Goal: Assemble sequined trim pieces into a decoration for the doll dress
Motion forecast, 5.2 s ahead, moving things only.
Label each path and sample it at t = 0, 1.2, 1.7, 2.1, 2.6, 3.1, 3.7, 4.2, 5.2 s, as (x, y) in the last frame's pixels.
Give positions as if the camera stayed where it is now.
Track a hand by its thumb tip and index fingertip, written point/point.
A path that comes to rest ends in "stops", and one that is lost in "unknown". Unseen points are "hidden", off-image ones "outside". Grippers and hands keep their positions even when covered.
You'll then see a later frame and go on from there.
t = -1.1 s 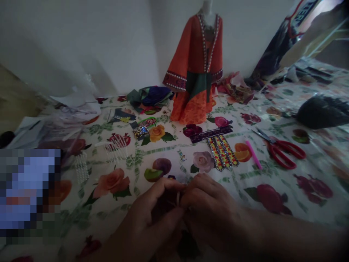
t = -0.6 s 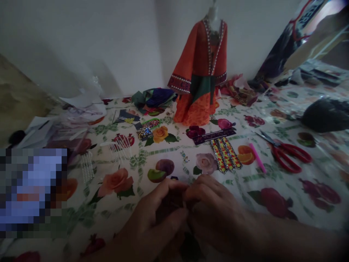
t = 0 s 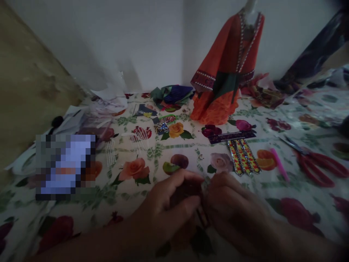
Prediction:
dark-edged sequined trim piece: (202, 215) (202, 215) (202, 215) (202, 215) (202, 215) (202, 215) (202, 215) (196, 198) (202, 199)
thin white tape strip: (202, 192) (204, 190) (204, 194) (198, 183) (195, 176) (199, 180) (207, 178) (207, 168) (200, 180)
left hand: (200, 195)/(206, 184) (206, 205)/(201, 196) (206, 201)/(205, 194) (202, 193)/(200, 188) (197, 190)/(200, 169) (196, 195)/(208, 169) (196, 200)/(209, 170) (189, 183)/(187, 174) (197, 188)/(194, 177)
right hand: (210, 210)/(211, 216) (210, 180)/(210, 181) (207, 188)/(209, 188) (210, 180)/(209, 172) (202, 188)/(200, 179) (204, 186)/(204, 180) (205, 186)/(201, 182) (213, 174)/(203, 169) (206, 182)/(198, 184)

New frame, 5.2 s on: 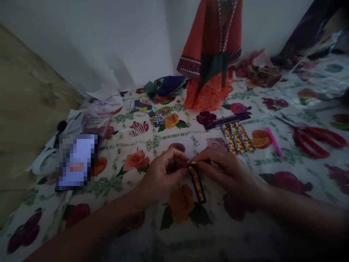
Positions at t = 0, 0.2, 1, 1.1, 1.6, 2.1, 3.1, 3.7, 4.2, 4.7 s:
left hand: (191, 170)/(188, 162) (189, 170)/(189, 164) (191, 167)/(185, 167) (190, 167)/(184, 166) (190, 166)/(185, 167) (189, 166)/(185, 169) (191, 167)/(186, 169) (189, 163)/(183, 166) (191, 165)/(186, 166) (193, 167)/(189, 170)
right hand: (197, 164)/(191, 166) (197, 163)/(192, 166) (196, 165)/(193, 170) (195, 165)/(192, 169) (195, 166)/(193, 172) (195, 168)/(190, 169) (194, 166)/(191, 169) (199, 159)/(196, 162) (198, 163)/(198, 170) (195, 168)/(195, 173)

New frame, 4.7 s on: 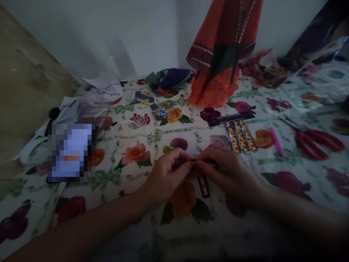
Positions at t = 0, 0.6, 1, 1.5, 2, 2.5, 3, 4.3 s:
thin white tape strip: (195, 162) hidden hidden hidden hidden (207, 163) stops

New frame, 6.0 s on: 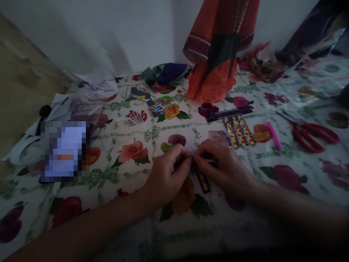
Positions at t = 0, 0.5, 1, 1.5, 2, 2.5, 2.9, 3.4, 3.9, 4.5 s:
dark-edged sequined trim piece: (201, 175) (200, 173) (202, 170) stops
thin white tape strip: (207, 160) (192, 157) (201, 157) (201, 157) (203, 157) (203, 157) (203, 157) (196, 156) stops
right hand: (197, 158)/(198, 164) (198, 160)/(194, 162) (200, 159)/(201, 162) (201, 158)/(202, 162) (201, 157)/(202, 161) (200, 158)/(201, 162) (199, 157)/(200, 160) (199, 157)/(192, 152) (197, 160)/(192, 158) (198, 160)/(195, 160)

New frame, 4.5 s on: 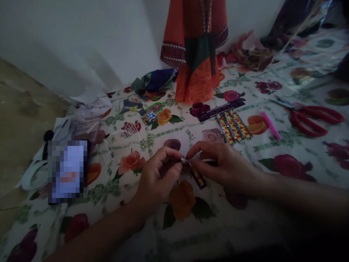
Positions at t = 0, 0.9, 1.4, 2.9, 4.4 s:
left hand: (181, 163)/(182, 161) (187, 166)/(185, 157) (181, 161)/(182, 156) (181, 158)/(179, 155) (183, 159)/(183, 155)
right hand: (192, 164)/(188, 164) (195, 161)/(189, 158) (196, 162)/(187, 158) (196, 161)/(184, 153) (196, 162)/(184, 153)

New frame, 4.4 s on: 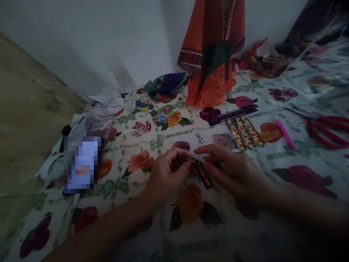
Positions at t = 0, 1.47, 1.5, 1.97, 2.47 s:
dark-edged sequined trim piece: (202, 172) (199, 175) (199, 175) (202, 175) (202, 180)
thin white tape strip: (197, 157) (198, 164) (198, 164) (200, 164) (202, 169)
left hand: (194, 161)/(193, 158) (192, 163)/(192, 166) (192, 163)/(192, 166) (194, 165)/(194, 167) (195, 169)/(192, 174)

